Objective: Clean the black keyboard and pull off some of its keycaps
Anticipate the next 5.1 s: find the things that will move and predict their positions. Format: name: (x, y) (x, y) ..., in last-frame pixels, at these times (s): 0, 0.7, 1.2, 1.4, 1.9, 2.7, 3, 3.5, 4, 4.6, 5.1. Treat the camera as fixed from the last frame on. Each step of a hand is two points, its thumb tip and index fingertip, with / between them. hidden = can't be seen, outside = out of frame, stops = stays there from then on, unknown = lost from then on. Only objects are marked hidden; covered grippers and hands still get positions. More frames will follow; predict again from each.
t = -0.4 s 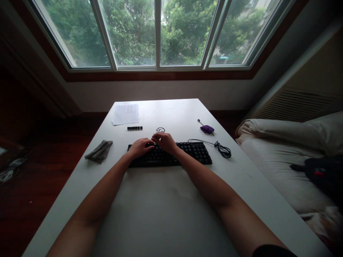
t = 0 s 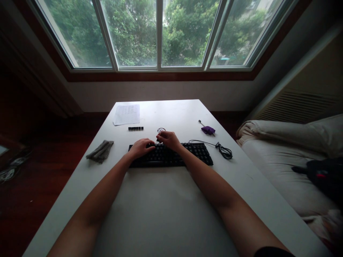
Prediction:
wire keycap puller with black handle: (160, 139) (162, 138) (158, 139) (158, 139) (158, 138) (155, 182) (153, 183) (153, 180) stops
black keycap: (158, 144) (157, 143) (155, 142) (153, 141) (148, 140) (143, 129) (147, 127) stops
left hand: (155, 148)/(155, 145) (154, 148)/(155, 145) (154, 145)/(156, 142) (154, 144)/(156, 140) (153, 141)/(155, 138) (144, 131)/(145, 127) (146, 128)/(148, 126) (146, 129)/(147, 127) (146, 129)/(147, 127) (146, 128)/(146, 127) (149, 134)/(149, 131)
right hand: (157, 137)/(158, 138) (162, 132)/(162, 134) (157, 135)/(158, 136) (157, 135)/(158, 137) (159, 133)/(160, 135) (156, 172)/(156, 174) (153, 175)/(154, 176) stops

